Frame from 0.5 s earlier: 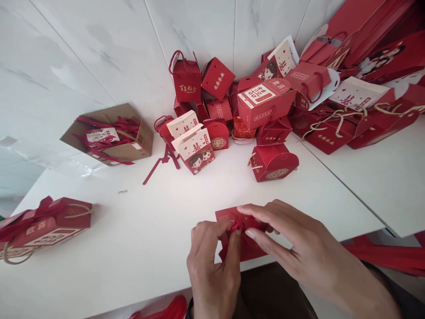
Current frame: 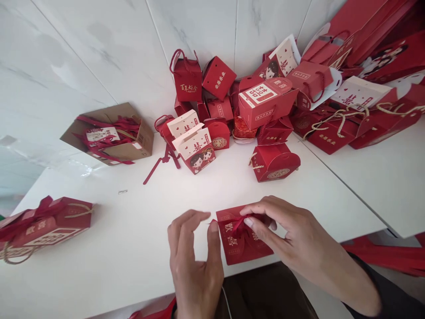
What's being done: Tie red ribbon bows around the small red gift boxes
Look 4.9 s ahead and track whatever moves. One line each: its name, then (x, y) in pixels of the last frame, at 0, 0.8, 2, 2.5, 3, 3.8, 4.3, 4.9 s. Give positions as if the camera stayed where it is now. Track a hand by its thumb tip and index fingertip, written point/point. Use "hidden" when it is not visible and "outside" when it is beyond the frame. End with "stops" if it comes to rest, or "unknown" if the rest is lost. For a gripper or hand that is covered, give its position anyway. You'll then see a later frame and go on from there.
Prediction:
red satin ribbon: (239, 227) (215, 213) (222, 228) (230, 224) (232, 222) (234, 217) (235, 219) (235, 214)
left hand: (212, 226)/(213, 217) (224, 214)/(221, 220) (220, 230)/(219, 229) (232, 218)/(237, 224) (233, 216)/(247, 225) (239, 218)/(242, 233) (247, 222)/(253, 238) (237, 214)/(248, 239)
right hand: (249, 216)/(243, 220) (237, 237)/(228, 234) (260, 222)/(251, 224) (250, 228)/(246, 236) (245, 227)/(244, 234) (245, 213)/(243, 220) (242, 216)/(234, 219) (245, 214)/(242, 216)

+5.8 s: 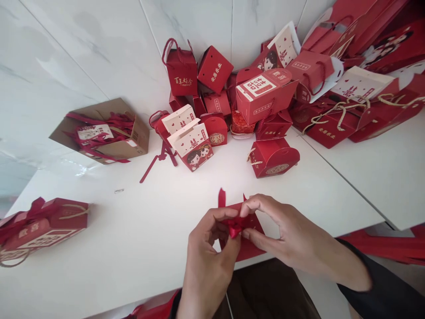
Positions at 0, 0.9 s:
left hand: (238, 227)/(238, 215) (221, 244)/(230, 242)
right hand: (248, 226)/(244, 219) (250, 208)/(250, 216)

